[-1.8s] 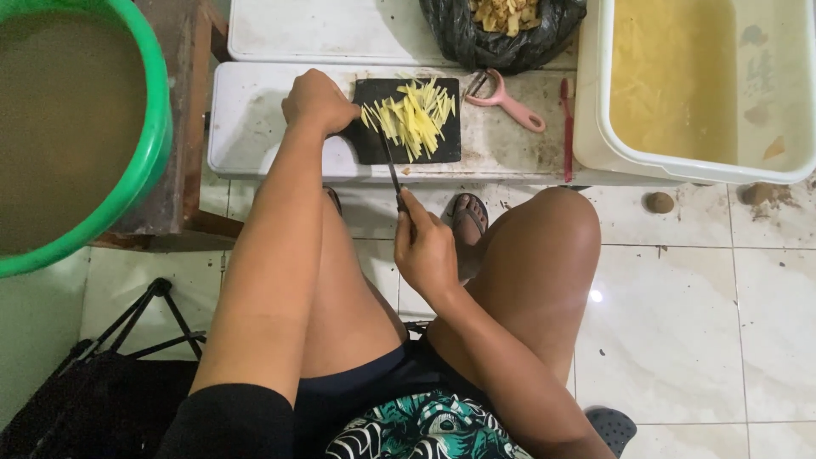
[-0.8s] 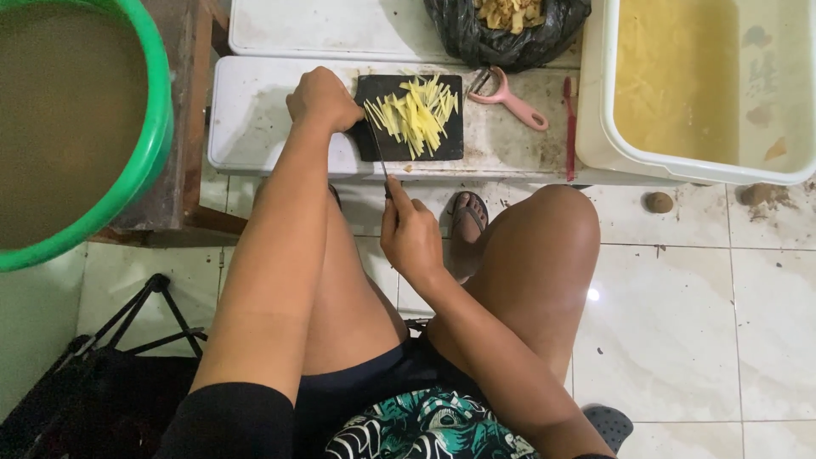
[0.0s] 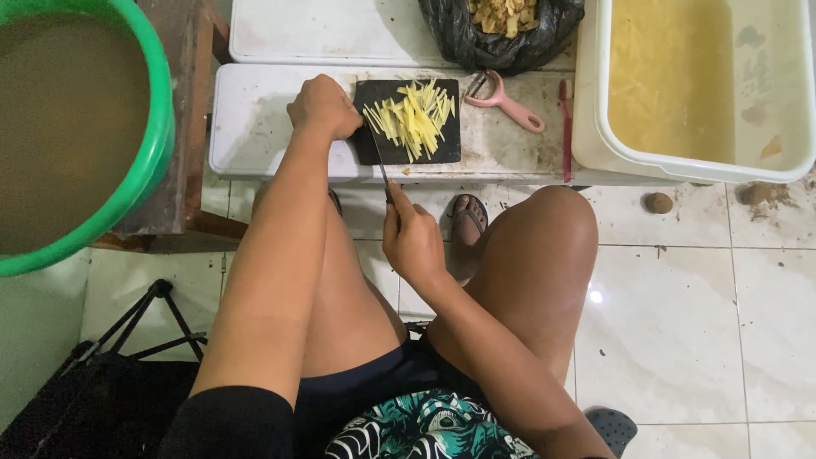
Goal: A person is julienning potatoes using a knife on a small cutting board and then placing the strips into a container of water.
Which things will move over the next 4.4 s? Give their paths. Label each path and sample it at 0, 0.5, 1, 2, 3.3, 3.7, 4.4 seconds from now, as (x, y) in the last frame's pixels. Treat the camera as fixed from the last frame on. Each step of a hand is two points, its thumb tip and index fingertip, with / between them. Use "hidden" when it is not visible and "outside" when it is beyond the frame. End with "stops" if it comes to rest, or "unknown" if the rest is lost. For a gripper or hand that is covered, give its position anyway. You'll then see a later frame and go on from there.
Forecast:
kitchen knife with wooden handle: (383, 170) (396, 190) (408, 188) (469, 157) (581, 100) (658, 84) (680, 81)
small black cutting board: (405, 121) (405, 121) (405, 121) (403, 132) (585, 24) (659, 23) (658, 33)
pile of julienned potato strips: (413, 119) (413, 119) (413, 119) (407, 128) (605, 7) (674, 16) (674, 23)
left hand: (345, 122)/(350, 122) (345, 120)/(351, 124) (340, 132)/(339, 110) (325, 153)/(332, 134) (487, 58)/(485, 38) (563, 46)/(561, 22) (581, 40)/(568, 35)
right hand: (392, 210)/(393, 181) (411, 231)/(410, 203) (414, 229)/(423, 203) (471, 199)/(477, 183) (619, 154)/(627, 125) (694, 133)/(711, 105) (720, 120)/(735, 96)

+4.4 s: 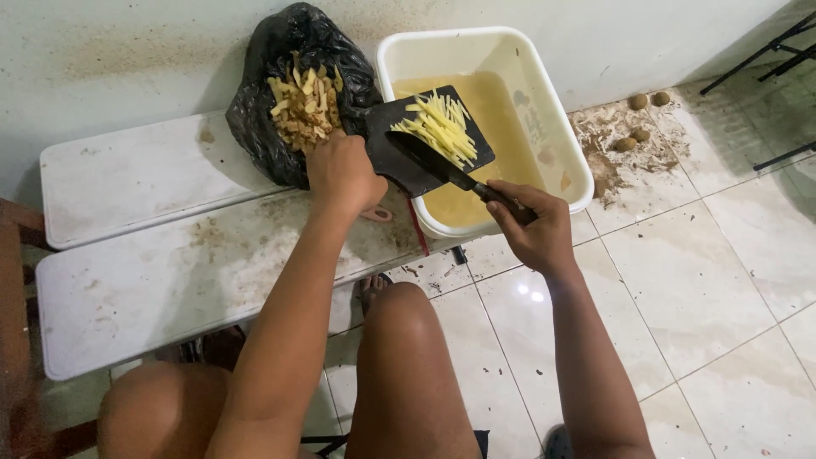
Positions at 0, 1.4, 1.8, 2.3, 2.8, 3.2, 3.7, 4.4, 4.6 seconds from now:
kitchen knife with wooden handle: (456, 175) (550, 172) (447, 224) (299, 256) (308, 257) stops
small black cutting board: (428, 140) (384, 137) (293, 229) (264, 251) stops
pile of julienned potato strips: (439, 128) (458, 140) stops
left hand: (368, 164)/(359, 159) (299, 189)/(307, 151) (201, 266)/(217, 244) (193, 284)/(191, 257) (190, 283)/(187, 247) (247, 260)/(247, 238) (260, 255)/(260, 239) (249, 256)/(246, 241) (248, 256)/(245, 240)
right hand: (489, 204)/(491, 184) (561, 215)/(570, 200) (465, 269)/(473, 245) (335, 264)/(323, 244) (352, 250)/(339, 221) (476, 146)/(468, 130) (484, 120)/(482, 113) (505, 113)/(504, 119) (496, 117)/(490, 118)

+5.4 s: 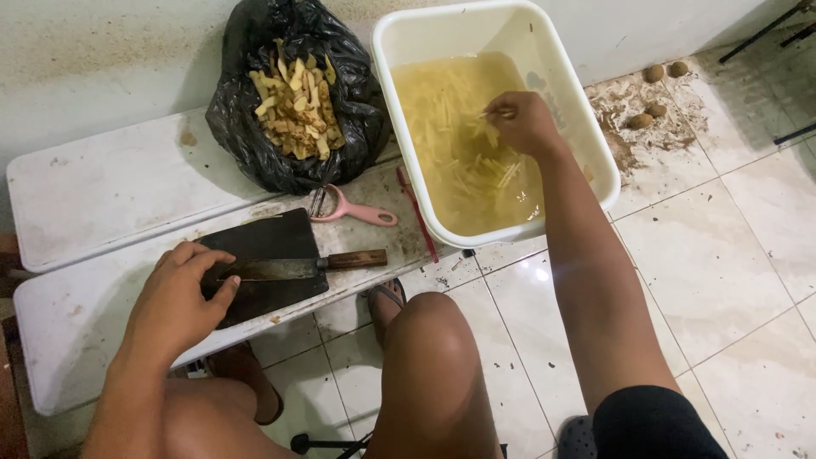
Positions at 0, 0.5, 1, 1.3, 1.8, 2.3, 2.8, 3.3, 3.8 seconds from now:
pile of julienned potato strips: (474, 150) (468, 155) (478, 158) (478, 155) (469, 142) (459, 127) (463, 125) (456, 114) (459, 115)
right hand: (489, 116)/(486, 115) (462, 155)/(455, 151) (503, 99)/(495, 100) (472, 173)/(487, 133) (473, 129)/(464, 108) (438, 198)/(426, 137) (468, 109)/(468, 83) (444, 194)/(441, 120) (451, 181)/(453, 121)

